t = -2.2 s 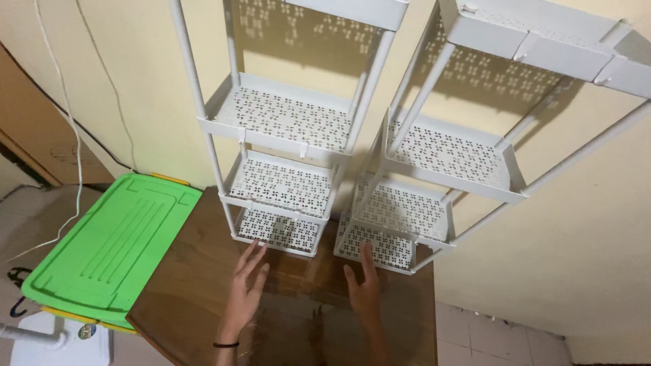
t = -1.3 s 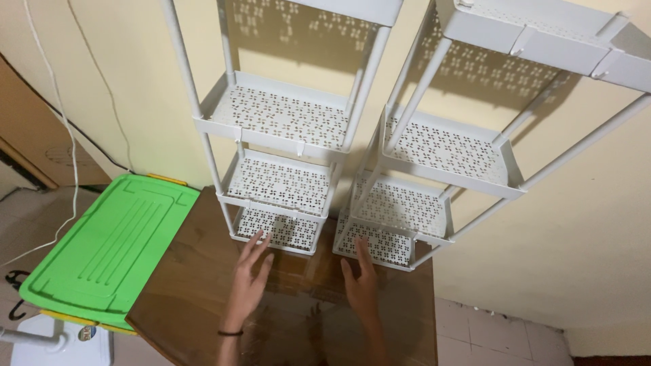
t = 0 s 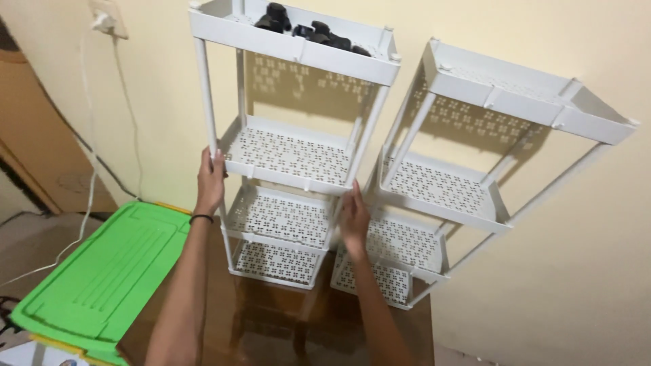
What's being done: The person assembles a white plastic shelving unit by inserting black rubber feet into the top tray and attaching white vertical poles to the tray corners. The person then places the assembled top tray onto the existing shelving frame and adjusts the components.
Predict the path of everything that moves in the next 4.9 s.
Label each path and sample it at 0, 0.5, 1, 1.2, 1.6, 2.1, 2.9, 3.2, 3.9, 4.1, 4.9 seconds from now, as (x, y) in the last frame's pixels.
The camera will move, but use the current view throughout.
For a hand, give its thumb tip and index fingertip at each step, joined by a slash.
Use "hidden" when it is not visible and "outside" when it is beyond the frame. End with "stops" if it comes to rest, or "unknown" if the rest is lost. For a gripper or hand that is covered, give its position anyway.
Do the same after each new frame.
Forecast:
white four-tier shelving unit: (288, 165) (290, 191) (306, 229) (305, 244) (290, 261) (270, 289) stops
white plastic hook clip: (299, 53) (299, 53) (299, 53) (299, 53) (299, 53) (299, 53) (299, 53) (299, 53) (299, 53) (319, 169) (326, 166)
left hand: (220, 153)/(219, 146) (222, 197)/(222, 188) (236, 254)/(235, 241) (229, 271)/(227, 254) (208, 299)/(208, 285) (191, 288)/(138, 271) (291, 181)/(285, 148) (283, 173)/(278, 148) (271, 183)/(286, 152) stops
right hand: (347, 196)/(352, 181) (364, 218)/(369, 202) (399, 252)/(404, 235) (400, 266)/(405, 250) (383, 285)/(388, 265) (374, 269)/(410, 249) (306, 191)/(328, 142) (303, 202)/(324, 142) (304, 197)/(321, 148) (303, 196)/(327, 147) (315, 192)/(325, 144)

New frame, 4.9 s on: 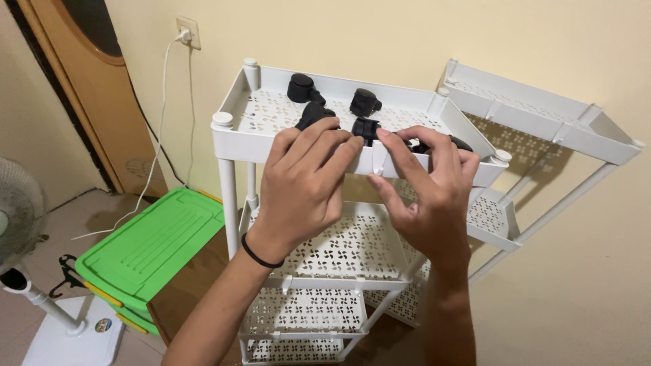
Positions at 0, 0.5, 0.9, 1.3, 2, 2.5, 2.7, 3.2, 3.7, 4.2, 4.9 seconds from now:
white four-tier shelving unit: (334, 242) (334, 242) (334, 242) (334, 242) (336, 239) (339, 240) (346, 236) (340, 240) (330, 243) (319, 246) (310, 242)
white plastic hook clip: (378, 159) (385, 149) (389, 146) (397, 149) hidden hidden hidden hidden hidden hidden hidden
white round end cap: (503, 156) (503, 156) (503, 156) (503, 156) (503, 156) (503, 156) (503, 156) (503, 156) (503, 156) (470, 192) (467, 190)
left hand: (337, 167)/(355, 138) (342, 160)/(357, 129) (348, 160)/(361, 125) (268, 104)/(266, 81) (268, 110)/(274, 115) (272, 125)/(260, 102) (265, 162)/(218, 129) (217, 137)/(181, 100) (253, 116)/(208, 73) (403, 179)/(413, 153) (398, 181)/(392, 179)
right hand: (368, 178)/(382, 136) (362, 165)/(399, 136) (381, 165)/(394, 123) (388, 171)/(393, 124) (381, 101)/(370, 89) (573, 138)/(553, 130) (494, 177)/(470, 162) (441, 210)/(461, 175) (423, 219)/(447, 185) (429, 181)/(455, 185) (429, 184)/(446, 191)

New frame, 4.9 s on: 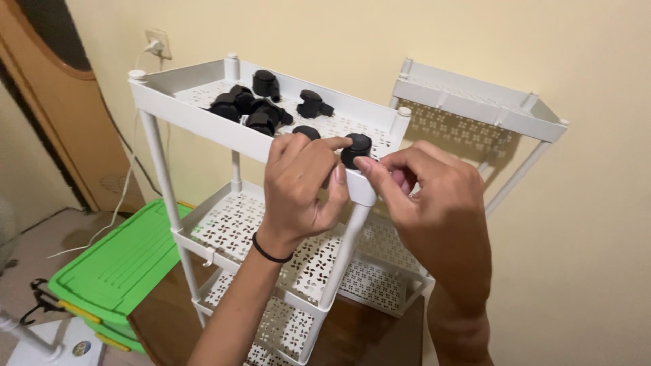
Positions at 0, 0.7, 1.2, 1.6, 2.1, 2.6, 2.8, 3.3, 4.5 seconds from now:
white four-tier shelving unit: (254, 224) (252, 229) (245, 236) (243, 237) (239, 233) (241, 236) (241, 234) (244, 236) (253, 234)
white round end cap: (372, 163) hidden hidden (365, 164) (369, 165) (372, 163) (364, 139) hidden hidden
left hand: (340, 167)/(336, 166) (338, 163)/(337, 161) (342, 163)/(338, 161) (337, 164)/(333, 160) (338, 163)/(334, 161) (332, 166)/(330, 164) (331, 169)/(330, 166) (346, 179)/(335, 169) (339, 203)/(327, 171)
right hand: (363, 166)/(381, 173) (358, 168)/(390, 174) (361, 158)/(387, 167) (361, 167)/(374, 162) (371, 171)/(370, 163) (381, 158)/(364, 155) (376, 143)/(359, 130) (368, 131)/(370, 120) (401, 123)/(392, 103)

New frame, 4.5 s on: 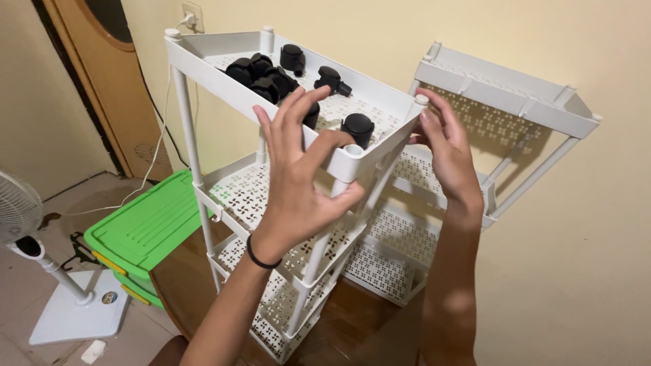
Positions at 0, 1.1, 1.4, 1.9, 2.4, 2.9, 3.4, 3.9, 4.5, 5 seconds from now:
white four-tier shelving unit: (270, 203) (277, 199) (273, 200) (276, 210) (255, 187) (238, 182) (234, 191) (234, 193) (230, 189) (282, 190)
white round end cap: (421, 100) (421, 100) (421, 100) (367, 119) (312, 138) (289, 136) (286, 122) (283, 108) (276, 105) (269, 102)
left hand: (353, 183)/(346, 151) (211, 132)/(184, 91) (197, 111)/(173, 71) (280, 151)/(288, 130) (277, 132)/(270, 133) (270, 123)/(259, 132) (272, 125)/(261, 135) (273, 129)/(262, 138) (332, 167)/(315, 147) (302, 165)/(286, 146)
right hand: (424, 112)/(417, 92) (358, 147)/(355, 133) (332, 149)/(333, 140) (323, 143)/(356, 161) (296, 146)/(333, 159) (289, 146)/(315, 160) (324, 103)/(329, 103) (321, 110)/(319, 91) (378, 102)/(378, 78) (386, 107)/(399, 78)

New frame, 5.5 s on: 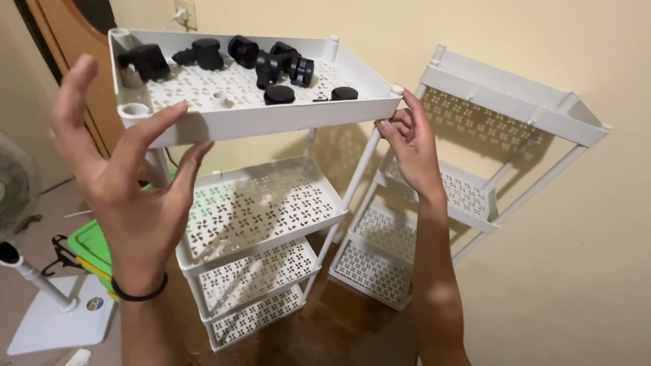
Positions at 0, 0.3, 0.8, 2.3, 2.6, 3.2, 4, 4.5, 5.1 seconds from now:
white four-tier shelving unit: (259, 203) (268, 220) (289, 229) (287, 235) (282, 237) (283, 243) (297, 243) (299, 242) (301, 248)
white round end cap: (397, 89) (397, 89) (397, 89) (420, 217) (421, 214) (417, 213) (413, 218) stops
left hand: (212, 151)/(183, 126) (234, 160)/(219, 132) (363, 198)/(349, 154) (401, 193)/(380, 206) (396, 194)/(378, 205) (391, 193)/(376, 206) (391, 194)/(372, 211) stops
right hand: (381, 125)/(400, 89) (391, 156)/(415, 116) (406, 200)/(436, 153) (414, 219)/(430, 219) (419, 213)/(427, 210) (412, 208)/(463, 249) (416, 214)/(464, 256) (421, 209)/(431, 221) (414, 209)/(453, 247)

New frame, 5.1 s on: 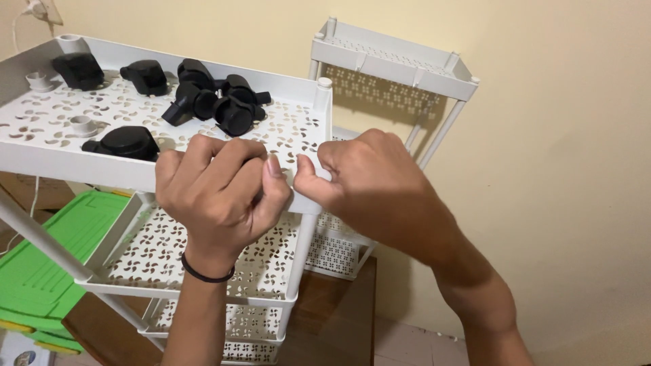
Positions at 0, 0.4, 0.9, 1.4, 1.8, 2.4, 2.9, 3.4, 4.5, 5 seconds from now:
white four-tier shelving unit: (188, 239) (187, 236) (174, 242) (171, 241) (163, 247) (137, 245) (110, 252) (141, 258) (123, 257) (96, 266)
white round end cap: (322, 175) (321, 172) (320, 168) (301, 152) (286, 139) (262, 119) (243, 136) stops
left hand: (273, 154)/(262, 177) (272, 152)/(261, 172) (275, 153)/(264, 175) (279, 152)/(267, 174) (271, 153)/(262, 171) (267, 160)/(250, 177) (258, 163)/(238, 186) (245, 174)/(232, 189) outside (60, 231)/(2, 204)
right hand: (303, 165)/(351, 192) (290, 148)/(336, 174) (305, 162)/(348, 187) (313, 165)/(355, 181) (310, 110)/(336, 129) (284, 119)/(294, 95) (288, 100)/(293, 87) (311, 78)/(296, 74) (211, 139)/(230, 140) (187, 147)/(222, 145)

